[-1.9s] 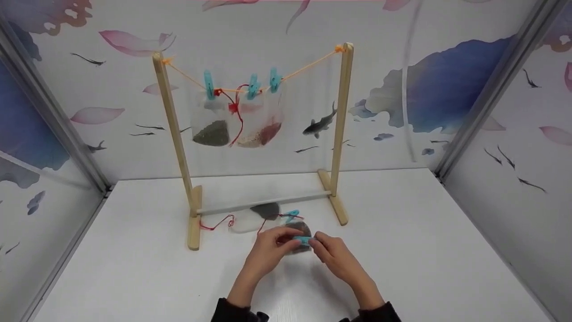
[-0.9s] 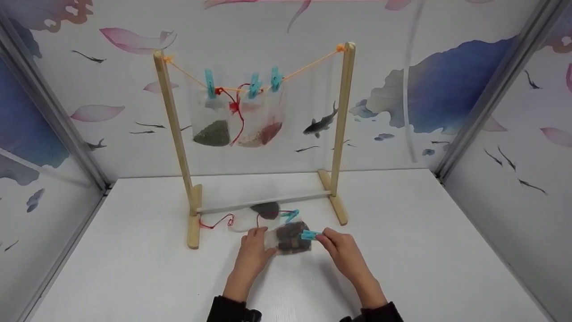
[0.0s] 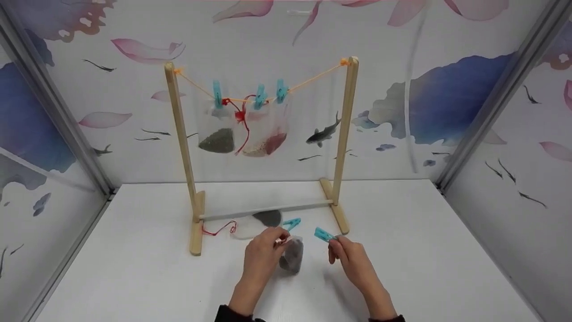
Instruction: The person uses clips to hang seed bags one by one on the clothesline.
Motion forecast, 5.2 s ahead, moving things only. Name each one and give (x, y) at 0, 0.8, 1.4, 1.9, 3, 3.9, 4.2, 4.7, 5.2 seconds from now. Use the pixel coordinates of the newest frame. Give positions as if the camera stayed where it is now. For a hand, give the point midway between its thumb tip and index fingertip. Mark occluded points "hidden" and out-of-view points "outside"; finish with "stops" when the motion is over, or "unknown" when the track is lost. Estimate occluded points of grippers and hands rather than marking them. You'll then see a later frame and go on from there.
mesh bag of large brown seeds: (291, 255) (327, 223) (310, 137) (299, 125) stops
blue clothes clip: (324, 235) (322, 128) (311, 79) (308, 87) stops
blue clothes clip: (292, 224) (292, 224) (292, 224) (292, 224) (292, 224) (295, 222) (301, 232) (304, 268) (299, 265)
left hand: (294, 241) (330, 199) (310, 114) (300, 98) (312, 142) (296, 232) (298, 240) (304, 268) (307, 267)
right hand: (333, 246) (341, 139) (326, 86) (323, 91) (322, 103) (312, 262) (316, 272) stops

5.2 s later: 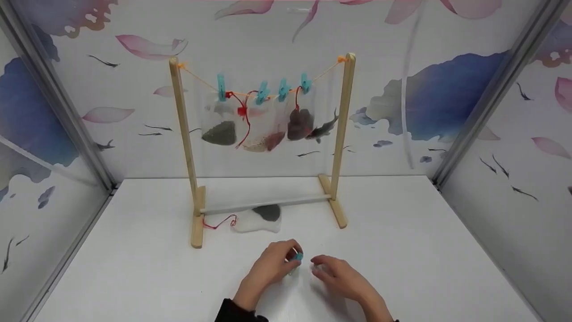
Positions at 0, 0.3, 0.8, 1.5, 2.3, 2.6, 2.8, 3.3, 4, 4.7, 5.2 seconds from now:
mesh bag of fine dark seeds: (258, 218) (258, 218) (258, 218) (258, 218) (258, 218) (258, 218) (258, 218) (265, 228) (273, 233) (318, 197) (334, 131)
blue clothes clip: (298, 257) (307, 254) (307, 246) (309, 252) (312, 248) (314, 249) (314, 248) (314, 249) (320, 244) (344, 126) (337, 68)
left hand: (306, 258) (312, 247) (312, 242) (315, 250) (291, 235) (255, 233) (252, 238) (255, 248) (266, 232) (323, 168) (336, 106)
right hand: (314, 266) (313, 258) (319, 257) (319, 256) (324, 252) (326, 251) (326, 251) (326, 252) (332, 245) (351, 134) (343, 76)

